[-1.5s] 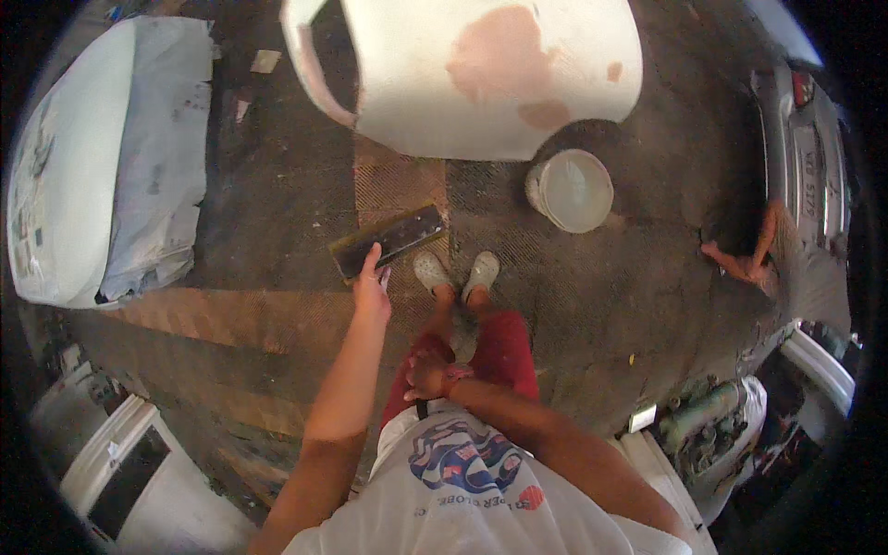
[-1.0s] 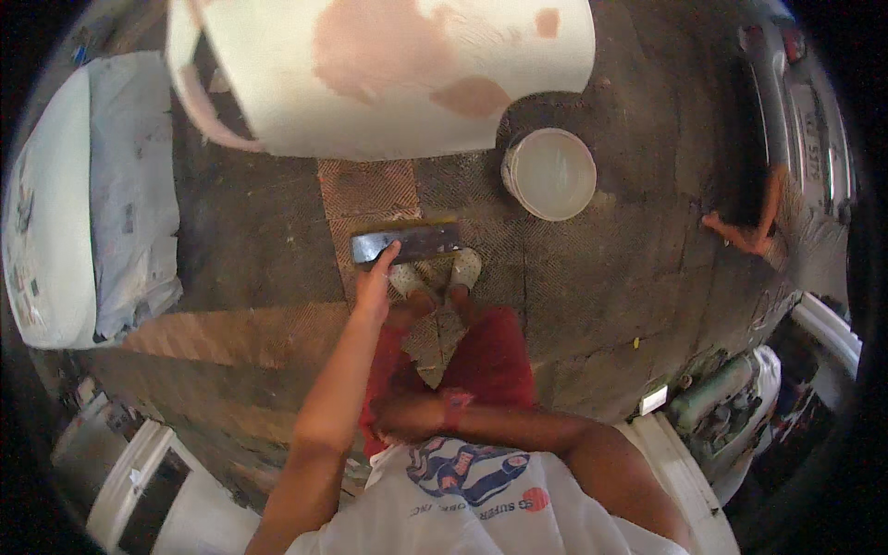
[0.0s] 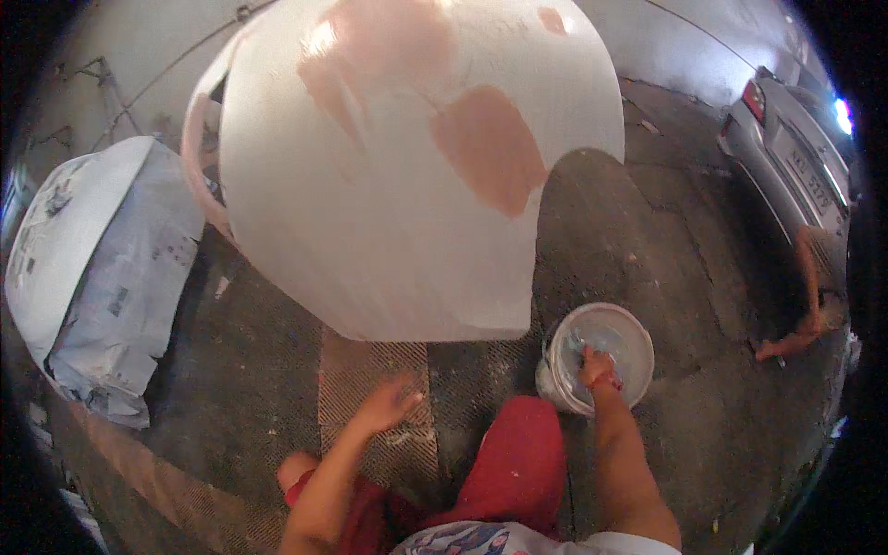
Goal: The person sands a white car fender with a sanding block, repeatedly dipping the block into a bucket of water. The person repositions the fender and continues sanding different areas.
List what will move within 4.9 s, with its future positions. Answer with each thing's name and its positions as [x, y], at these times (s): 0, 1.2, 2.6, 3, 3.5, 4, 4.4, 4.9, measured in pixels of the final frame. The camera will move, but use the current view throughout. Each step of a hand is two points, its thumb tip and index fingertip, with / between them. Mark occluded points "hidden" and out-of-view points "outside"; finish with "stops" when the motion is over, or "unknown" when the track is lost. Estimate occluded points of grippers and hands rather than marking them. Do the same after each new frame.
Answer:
black sanding block: [588, 355] [723, 45] [575, 367] [585, 360] [721, 275] outside [397, 48] [423, 113]
left hand: [422, 399]/[410, 381] [445, 130]/[481, 53] [424, 397]/[422, 344] [428, 416]/[413, 402] [372, 335]/[368, 345] [383, 319]/[411, 315] [405, 321]/[431, 315] [414, 329]/[437, 324]
right hand: [584, 367]/[587, 351] [744, 54]/[727, 25] [575, 384]/[576, 360] [580, 376]/[585, 353] [726, 286]/[722, 260] outside [407, 87]/[368, 32] [430, 155]/[405, 92]

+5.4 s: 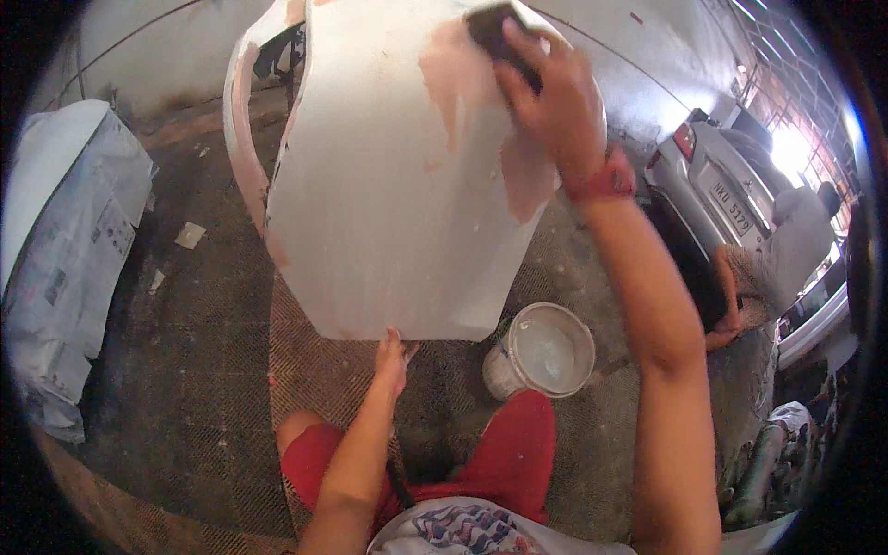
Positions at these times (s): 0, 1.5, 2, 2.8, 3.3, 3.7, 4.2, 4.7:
black sanding block: [513, 47] [469, 18] [459, 10] [445, 216] [401, 392] [402, 354] [380, 73] [393, 140]
left hand: [389, 326]/[401, 324] [390, 330]/[400, 327] [402, 332]/[413, 333] [375, 331]/[384, 331] [401, 399]/[394, 400] [411, 376]/[391, 358] [433, 35]/outside [413, 123]/[408, 61]
right hand: [501, 72]/[507, 30] [477, 39]/[466, 2] [471, 45]/outside [430, 235]/[429, 201] [413, 395]/[407, 388] [496, 302]/[514, 288] [501, 239]/[487, 250] [497, 252]/[482, 262]

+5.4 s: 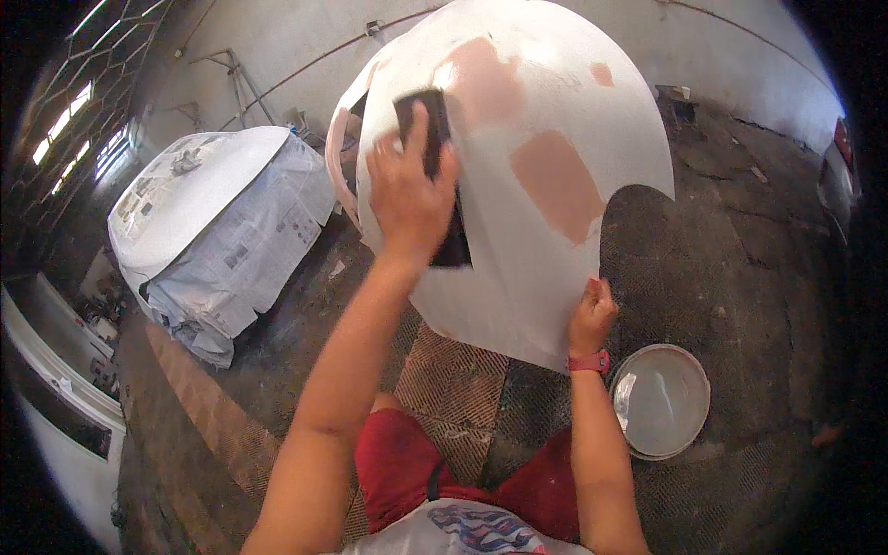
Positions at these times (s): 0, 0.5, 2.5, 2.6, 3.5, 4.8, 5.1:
black sanding block: [434, 178] [437, 204] [433, 191] [440, 211] [444, 208] [431, 180] [393, 170]
left hand: [449, 147]/[417, 106] [451, 181]/[424, 134] [442, 149]/[412, 109] [456, 189]/[430, 146] [459, 184]/[437, 141] [447, 152]/[420, 109] [412, 95]/[383, 64]
right hand: [592, 275]/[587, 292] [588, 280]/[586, 288] [584, 276]/[583, 292] [586, 277]/[585, 291] [586, 271]/[584, 280] [589, 271]/[586, 278] [578, 265]/[577, 275]

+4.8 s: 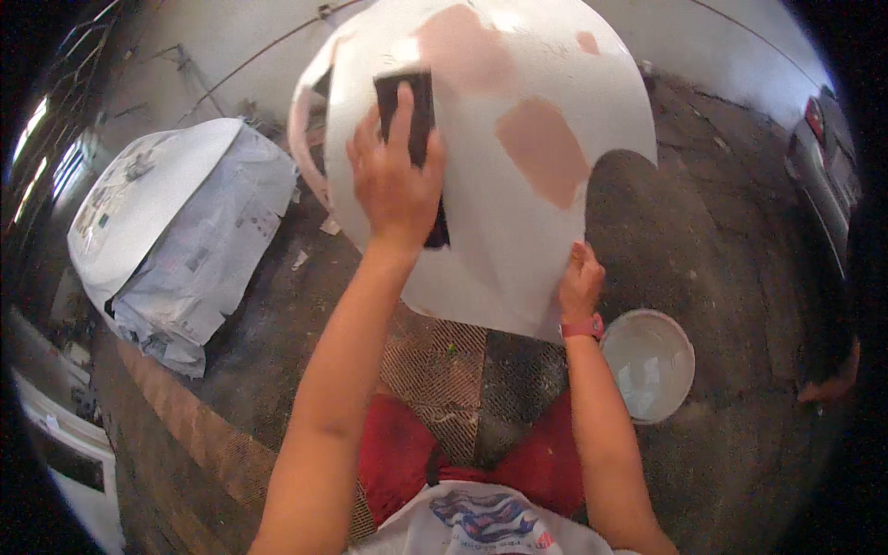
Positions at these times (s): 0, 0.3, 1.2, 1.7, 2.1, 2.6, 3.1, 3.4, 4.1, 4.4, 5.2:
black sanding block: [415, 155] [370, 148] [378, 104] [395, 130] [434, 336] [461, 336] [660, 365] [648, 384] [645, 382] [649, 382] [653, 382]
left hand: [432, 125]/[403, 79] [391, 66]/[358, 34] [397, 61]/[365, 33] [418, 98]/[384, 57] [443, 329]/[413, 306] [448, 354]/[438, 334] [297, 405]/[283, 392] [366, 467]/[380, 446] [382, 522]/[388, 505] [389, 512]/[391, 471] [413, 522]/[422, 505]
right hand: [576, 242]/[570, 249] [565, 237]/[562, 247] [566, 244]/[563, 254] [572, 238]/[568, 250] [528, 318]/[543, 302] [463, 370]/[487, 337] [661, 393]/[679, 365] [649, 405]/[665, 386] [644, 399]/[662, 384] [650, 399]/[668, 385] [654, 401]/[670, 388]

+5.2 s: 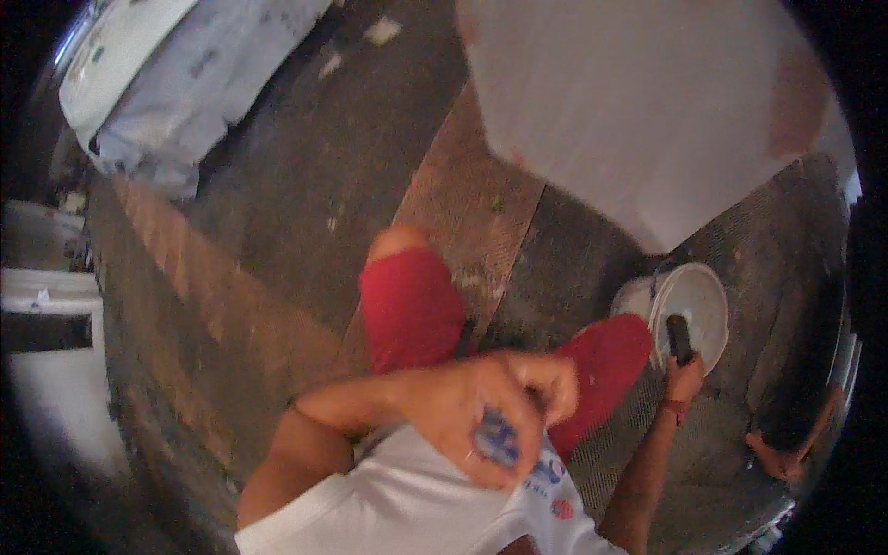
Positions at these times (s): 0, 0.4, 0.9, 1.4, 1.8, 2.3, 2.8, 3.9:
black sanding block: [680, 340] [661, 305] [703, 310] [751, 316] hidden hidden [830, 311] [687, 328]
left hand: [496, 503]/[515, 483] [519, 323]/[530, 293] [532, 236]/[530, 197] [718, 57]/[740, 16] unknown
right hand: [673, 359]/[690, 355] [658, 328]/[674, 312] [640, 331]/[651, 317] [738, 345]/[761, 330] unknown

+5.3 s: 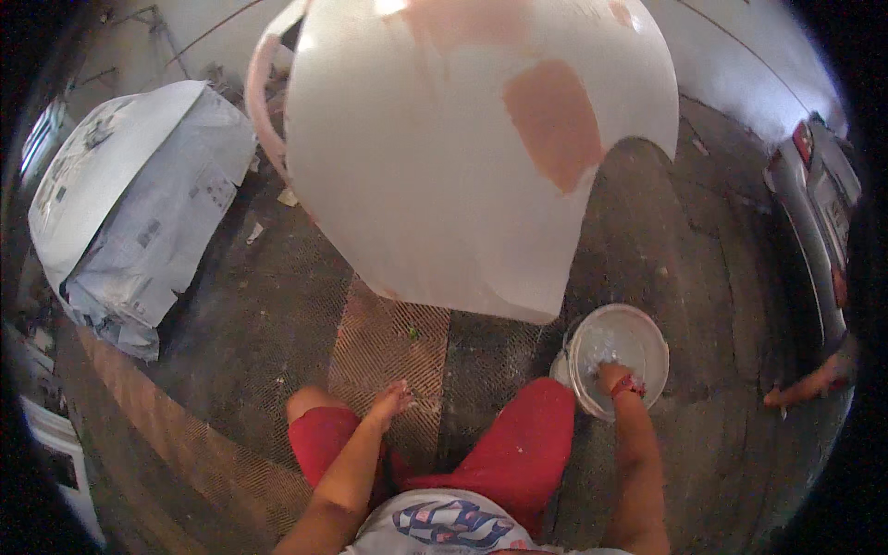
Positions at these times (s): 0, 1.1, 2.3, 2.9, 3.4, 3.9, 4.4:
black sanding block: hidden outside [485, 12] [494, 66] outside outside outside
left hand: [403, 380]/[406, 382] [425, 301]/[442, 305] [436, 299]/[455, 300] [447, 301]/[464, 304] [449, 307]/[466, 311] stops
right hand: [600, 383]/[600, 368] [648, 4]/outside [500, 24]/outside [504, 80]/[478, 39] [490, 6]/outside outside [481, 16]/outside

